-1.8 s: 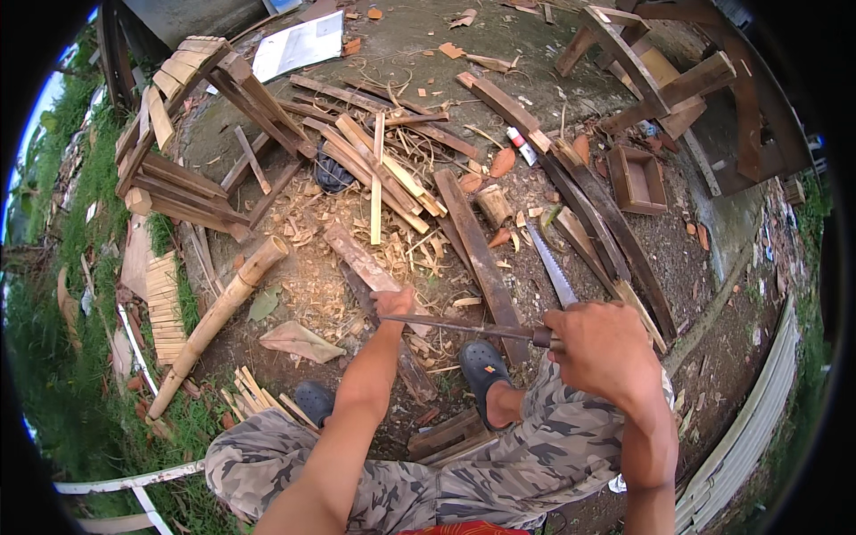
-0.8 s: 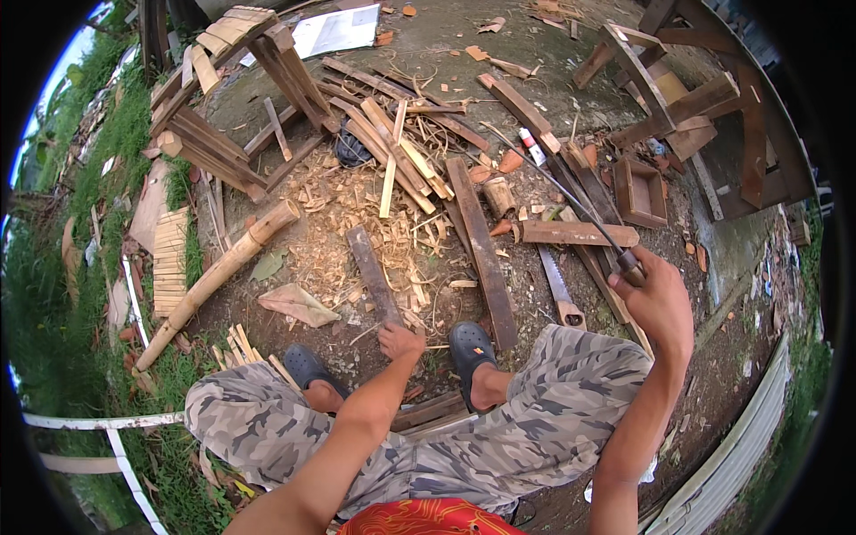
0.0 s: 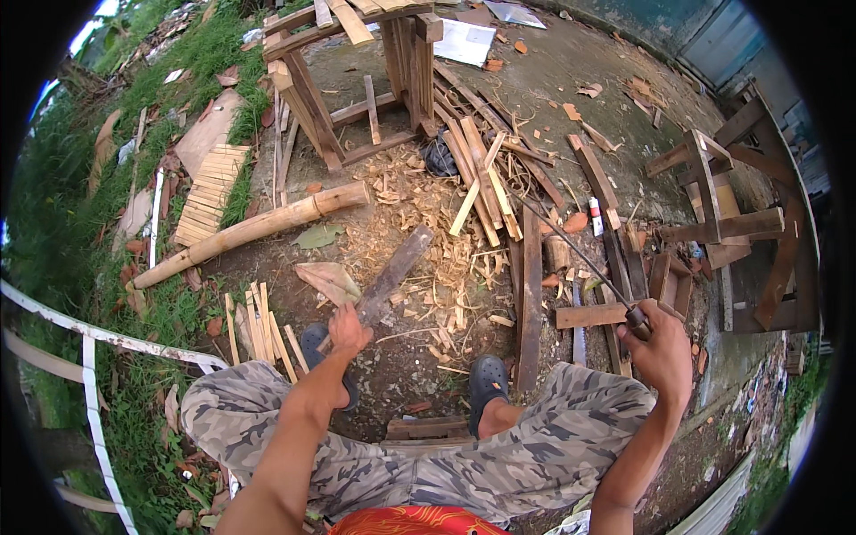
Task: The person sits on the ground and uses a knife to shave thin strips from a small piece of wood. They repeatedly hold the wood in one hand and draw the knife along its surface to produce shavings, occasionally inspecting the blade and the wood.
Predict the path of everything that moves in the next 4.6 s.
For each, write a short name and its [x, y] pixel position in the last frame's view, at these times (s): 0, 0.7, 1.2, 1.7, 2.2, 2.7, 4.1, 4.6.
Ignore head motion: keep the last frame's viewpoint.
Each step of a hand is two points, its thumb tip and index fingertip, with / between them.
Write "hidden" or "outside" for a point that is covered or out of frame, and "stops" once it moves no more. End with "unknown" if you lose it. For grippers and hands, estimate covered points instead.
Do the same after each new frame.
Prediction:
long knife with dark handle: [588, 265] [528, 260] [480, 273] [518, 208] [489, 196] [488, 152] [527, 141] [544, 142]
dark brown plank: [384, 284] [381, 246] stops
low wooden stool with pale seat: [428, 433] [428, 433] [427, 437] [406, 365] [404, 326] stops
left hand: [366, 331]/[351, 306] [440, 394]/[419, 396] [454, 453]/[437, 457] [430, 341]/[417, 340] [423, 288]/[405, 303] [429, 291]/[412, 296] [442, 199]/[440, 207] [458, 178]/[451, 184]
right hand: [623, 333]/[638, 321] [572, 308]/[583, 297] [535, 301]/[545, 290] [555, 244]/[560, 234] [537, 224]/[539, 218] [526, 185]/[531, 186] [556, 176]/[564, 171] [566, 176]/[576, 173]

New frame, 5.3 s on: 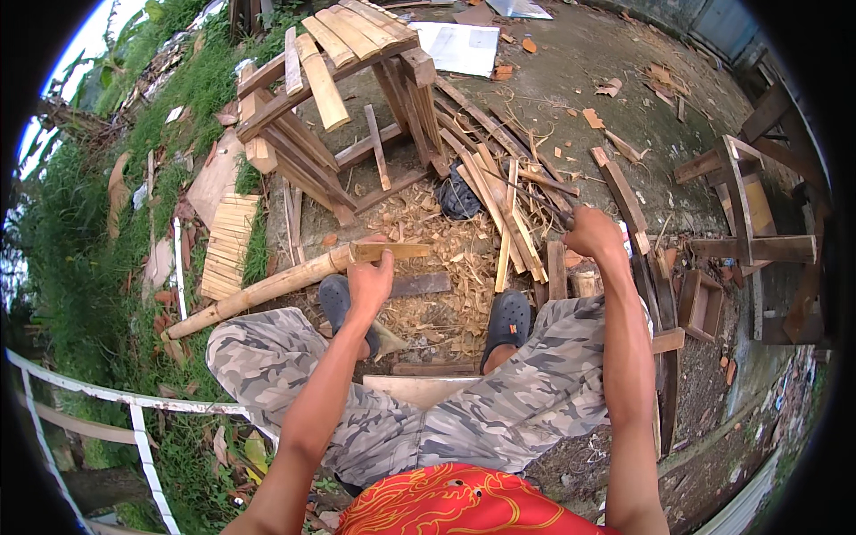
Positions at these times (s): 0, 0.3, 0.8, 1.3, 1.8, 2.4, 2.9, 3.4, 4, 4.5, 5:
long knife with dark handle: [542, 199] [523, 211] [488, 236] [492, 243] [521, 239] [465, 244] [407, 290] [393, 296] [388, 303] [387, 292] [425, 309]
short flat bamboo strip: [389, 251] [382, 287] [396, 281] [448, 293] [459, 295] [376, 277] [380, 296] [384, 290] [387, 295] [385, 287] [381, 285]
left hand: [385, 250]/[382, 239] [382, 288]/[379, 276] [411, 280]/[393, 270] [475, 318]/[468, 288] [489, 326]/[483, 294] [365, 275]/[354, 266] [352, 302]/[351, 295] [354, 292]/[374, 302] [351, 302]/[374, 309] [345, 289]/[367, 295] [342, 282]/[362, 286]
right hand: [577, 238]/[578, 229] [566, 254]/[571, 240] [527, 293]/[539, 284] [493, 302]/[501, 300] [511, 286]/[514, 290] [468, 307]/[485, 298] [427, 332]/[440, 320] [420, 337]/[428, 332] [411, 337]/[418, 329] [423, 331]/[430, 326] [436, 338]/[441, 329]

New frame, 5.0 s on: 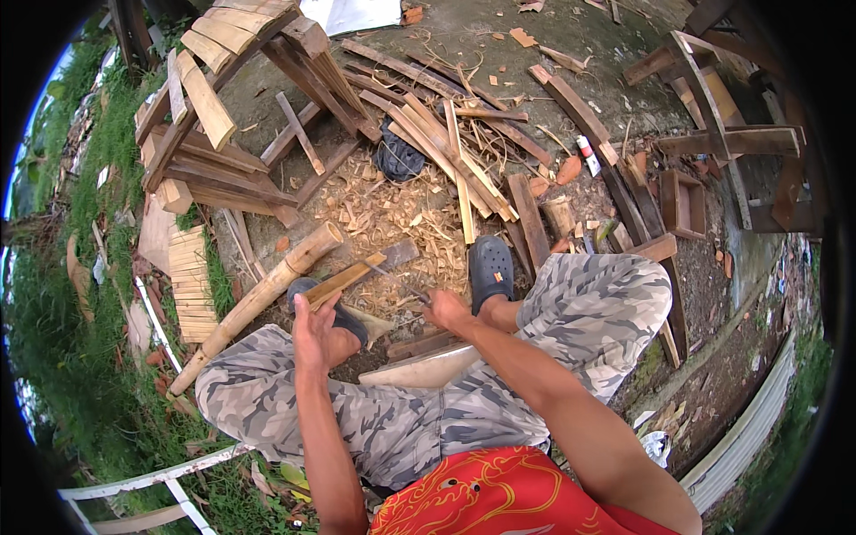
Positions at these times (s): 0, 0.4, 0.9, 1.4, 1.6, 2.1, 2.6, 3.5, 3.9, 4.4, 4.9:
long knife with dark handle: [399, 284] [413, 278] [372, 279] [391, 277] [408, 281] [392, 276] [360, 281] [349, 282] [346, 283] [355, 284] [393, 270]
left hand: [299, 294]/[325, 287] [303, 295]/[328, 289] [324, 306]/[345, 298] [315, 302]/[337, 293] [305, 298]/[328, 291] [303, 292]/[322, 285] [307, 303]/[333, 293] [280, 317]/[311, 299] [289, 321]/[319, 302] [305, 318]/[331, 303] [302, 311]/[330, 297]
right hand: [420, 310]/[422, 299] [437, 310]/[444, 304] [406, 310]/[411, 303] [419, 306]/[425, 302] [423, 306]/[429, 301] [439, 310]/[443, 301] [408, 309]/[412, 303] [396, 308]/[400, 299] [396, 307]/[400, 299] [406, 302]/[409, 293] [427, 299]/[433, 292]

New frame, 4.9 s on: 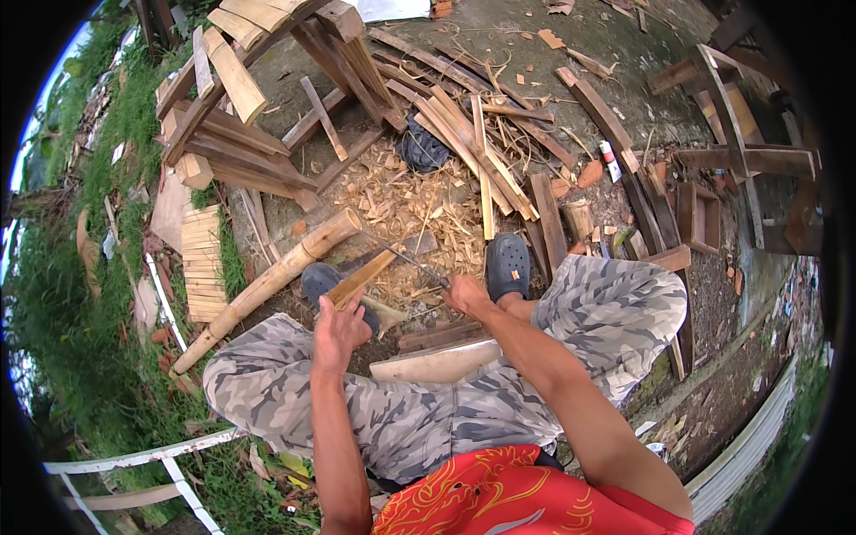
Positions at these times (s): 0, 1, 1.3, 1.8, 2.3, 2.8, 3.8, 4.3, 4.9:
long knife with dark handle: [409, 261] [362, 272] [389, 266] [390, 267] [388, 257] [369, 267] [392, 250] [378, 261] [399, 262]
right hand: [442, 292]/[448, 286] [414, 299]/[420, 291] [422, 297]/[428, 293] [419, 301]/[425, 294] [415, 297]/[423, 294] [411, 299]/[419, 296] [421, 289]/[430, 289] [417, 293]/[427, 292] [428, 293]/[435, 289]

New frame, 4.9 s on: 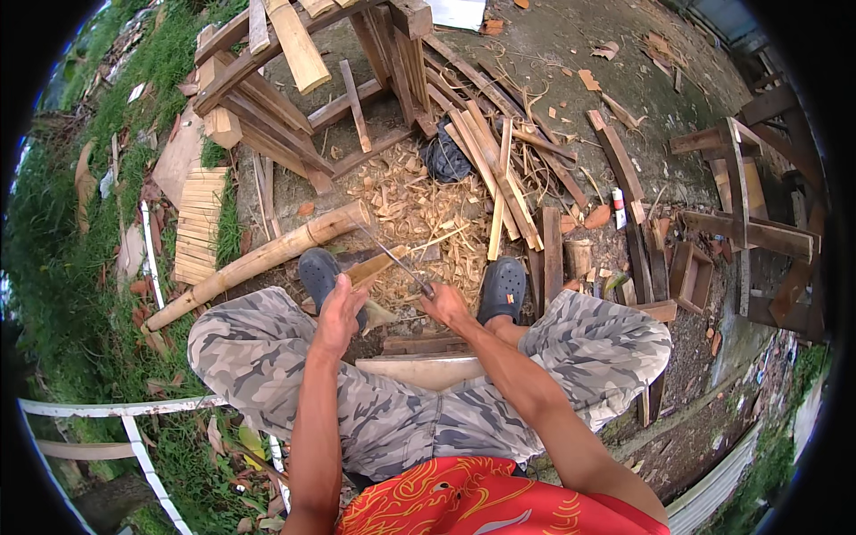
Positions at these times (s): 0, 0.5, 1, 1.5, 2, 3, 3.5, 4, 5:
long knife with dark handle: [400, 263] [424, 273] [424, 267] [432, 271] [506, 285] [494, 215] [460, 224] [395, 235] [364, 262]
short flat bamboo strip: [374, 265] [371, 265] [361, 259] [354, 216] [386, 177] [364, 199] [365, 275] [376, 265] [374, 266]
left hand: [340, 276]/[362, 270] [341, 270]/[362, 266] [310, 255]/[333, 254] [366, 225]/[350, 223] [393, 230]/[384, 241] [375, 225]/[372, 233] [346, 285]/[349, 300] [345, 249]/[357, 268] [326, 258]/[367, 275]
right hand: [423, 300]/[430, 296] [436, 300]/[443, 299] [446, 304]/[452, 302] [452, 300]/[462, 299] [521, 309]/[537, 302] [503, 255]/[525, 248] [487, 267]/[511, 262] [423, 302]/[442, 301] [391, 303]/[400, 302]

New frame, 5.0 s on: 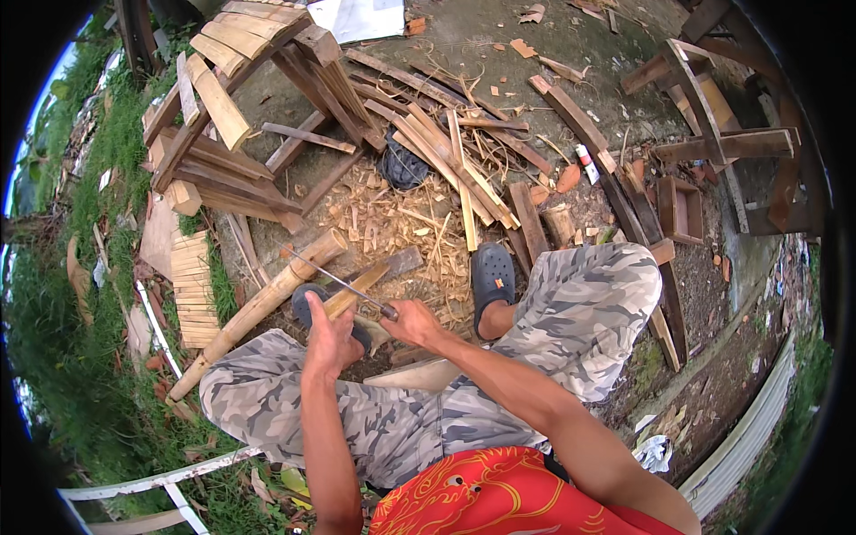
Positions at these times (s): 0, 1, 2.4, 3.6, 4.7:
long knife with dark handle: [348, 286] [350, 281] [351, 285] [340, 288] [371, 283]
left hand: [305, 292]/[353, 298] [282, 295]/[331, 296] [306, 290]/[342, 293] [326, 305]/[344, 303] [297, 297]/[336, 297]
right hand: [383, 318]/[392, 315] [396, 311]/[400, 303] [411, 306]/[417, 300] [386, 315]/[391, 304] [409, 311]/[413, 305]

